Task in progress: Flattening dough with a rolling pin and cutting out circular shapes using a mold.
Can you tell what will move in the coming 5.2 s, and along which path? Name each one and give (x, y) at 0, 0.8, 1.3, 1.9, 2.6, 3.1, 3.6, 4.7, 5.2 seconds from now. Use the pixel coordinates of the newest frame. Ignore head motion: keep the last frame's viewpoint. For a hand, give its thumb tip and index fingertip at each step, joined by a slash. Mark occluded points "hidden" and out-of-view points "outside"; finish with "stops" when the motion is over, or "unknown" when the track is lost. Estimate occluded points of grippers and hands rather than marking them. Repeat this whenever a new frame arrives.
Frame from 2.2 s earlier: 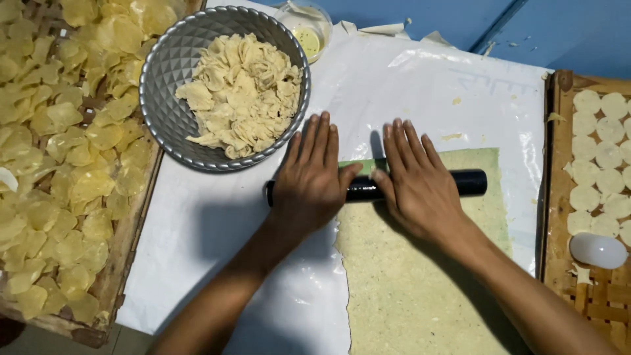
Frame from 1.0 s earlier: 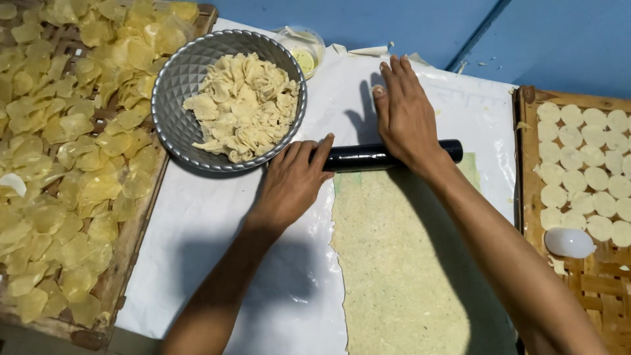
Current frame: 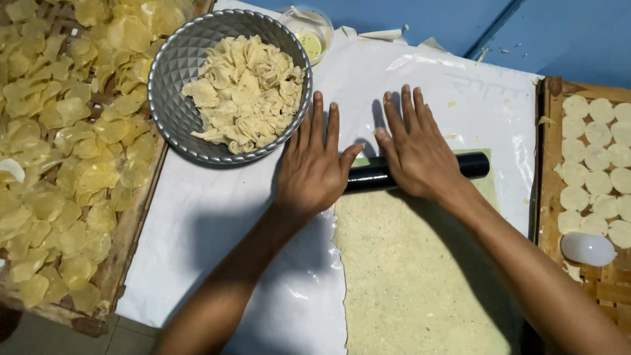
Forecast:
black rolling pin: (386, 176) (390, 160) (387, 159) (393, 152) (390, 156) (395, 131) (376, 100) (396, 122) (408, 137)
small lump of dough: hidden hidden hidden hidden (294, 64) (340, 65) (372, 176) (371, 185) (369, 183)
left hand: (360, 146)/(334, 108) (341, 180)/(335, 163) (338, 176)/(335, 158) (332, 180)/(332, 161) (347, 172)/(337, 147) (347, 171)/(328, 141) (344, 160)/(316, 131) (347, 173)/(327, 141) (352, 181)/(336, 144)
right hand: (375, 133)/(385, 98) (310, 85)/(300, 62) (308, 64)/(306, 54) (307, 82)/(311, 72) (293, 63)/(298, 74) (338, 79)/(342, 58) (376, 191)/(370, 179) (373, 204)/(369, 191) (387, 206)/(373, 192)

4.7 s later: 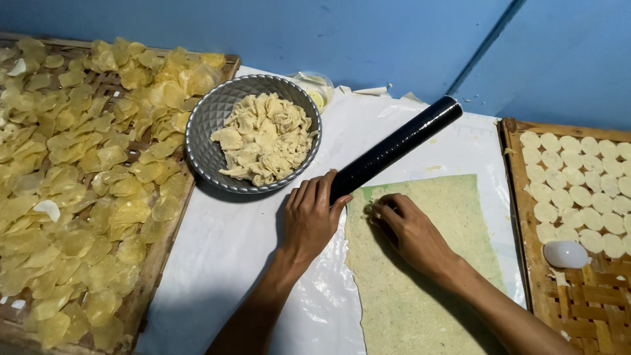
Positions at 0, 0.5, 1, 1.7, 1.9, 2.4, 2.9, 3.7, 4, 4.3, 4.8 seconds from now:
black rolling pin: (386, 153) (397, 163) (393, 174) (394, 168) (395, 174) (393, 195) (390, 195) (385, 191) (385, 198) (383, 184) (373, 170)
left hand: (351, 196)/(333, 171) (356, 201)/(341, 172) (354, 205)/(341, 175) (351, 203)/(339, 172) (353, 206)/(342, 175) (358, 215)/(359, 186) (367, 210)/(354, 175) (362, 187)/(336, 164) (366, 210)/(338, 178) (358, 173)/(332, 149) (338, 187)/(333, 158)
right hand: (374, 225)/(369, 214) (386, 225)/(373, 214) (386, 220)/(385, 217) (384, 220)/(375, 205) (386, 221)/(379, 200) (401, 192)/(404, 166) (395, 197)/(400, 165) (381, 178)/(389, 150) (383, 198)/(389, 164) (376, 156)/(382, 134) (395, 115)/(390, 101)

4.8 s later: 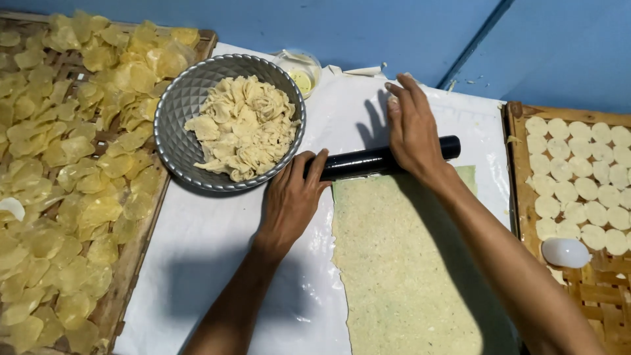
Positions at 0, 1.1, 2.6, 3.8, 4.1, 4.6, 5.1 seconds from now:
black rolling pin: (367, 163) (360, 144) (360, 147) (409, 193) (412, 201) (398, 176) (397, 173)
thin dough scrap: hidden (377, 168) (371, 251) hidden hidden hidden hidden
left hand: (329, 181)/(323, 150) (331, 175)/(318, 146) (328, 179)/(318, 149) (348, 222)/(351, 195) (359, 220)/(365, 197) (373, 180)/(340, 149) (379, 182)/(338, 144)
right hand: (393, 102)/(387, 85) (379, 175)/(381, 166) (374, 258)/(371, 244) (450, 194)/(453, 179) (434, 201)/(435, 187) (404, 150)/(406, 126) (402, 145)/(407, 117)

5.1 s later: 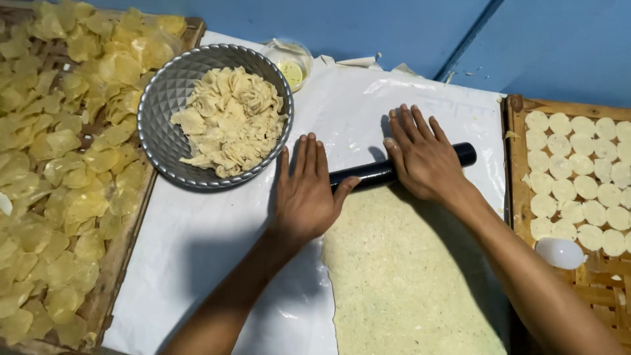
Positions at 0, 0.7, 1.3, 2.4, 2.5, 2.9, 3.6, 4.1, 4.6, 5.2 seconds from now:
black rolling pin: (380, 173) (363, 153) (358, 147) (370, 136) (368, 135) (371, 138) (362, 139) stops
translucent white plastic mold: (560, 253) (560, 253) (560, 253) (560, 253) (560, 253) (560, 253) (575, 249) (440, 212) (342, 189) (333, 184)
thin dough scrap: hidden (374, 170) (347, 172) hidden hidden hidden hidden hidden hidden hidden
left hand: (359, 182)/(319, 143) (320, 172)/(310, 149) (317, 166)/(308, 145) (301, 176)/(301, 167) (302, 175)/(302, 165) (298, 175)/(297, 160) (311, 173)/(321, 165) (307, 183)/(325, 177) (311, 181)/(323, 178) (310, 178)/(320, 173)
right hand: (385, 145)/(392, 115) (392, 166)/(407, 171) (347, 175)/(359, 177) (232, 122)/(240, 125) (232, 128)/(230, 120) (237, 139)/(230, 131) (556, 234)/(592, 227) (425, 226)/(449, 197) (343, 205)/(349, 177) (324, 197)/(344, 179)

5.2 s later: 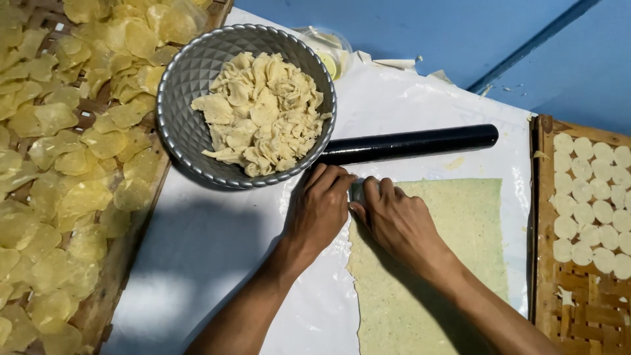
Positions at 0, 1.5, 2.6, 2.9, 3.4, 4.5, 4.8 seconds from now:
translucent white plastic mold: (360, 191) (382, 189) (415, 196) (411, 195) (419, 196) (434, 192) (433, 191)
right hand: (353, 206)/(373, 187) (377, 201)/(393, 188) (407, 208)/(422, 188) (405, 206)/(418, 191) (417, 209)/(424, 194) (431, 201)/(441, 192) (428, 199)/(439, 191)

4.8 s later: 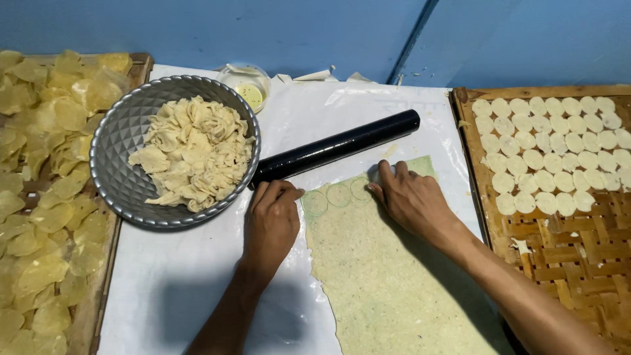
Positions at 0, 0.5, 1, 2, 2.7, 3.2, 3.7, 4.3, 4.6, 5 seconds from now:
translucent white plastic mold: (377, 177) (417, 177) (401, 170) (439, 167) (425, 161) (398, 190) (321, 221) (320, 222) (363, 216) (351, 216)
right hand: (373, 186)/(383, 176) (415, 191)/(420, 168) (395, 177)/(409, 171) (436, 178)/(441, 158) (422, 171)/(434, 163) (397, 211)/(404, 186) (321, 239)/(330, 215) (314, 237)/(329, 216) (358, 225)/(369, 205) (342, 227)/(355, 205)

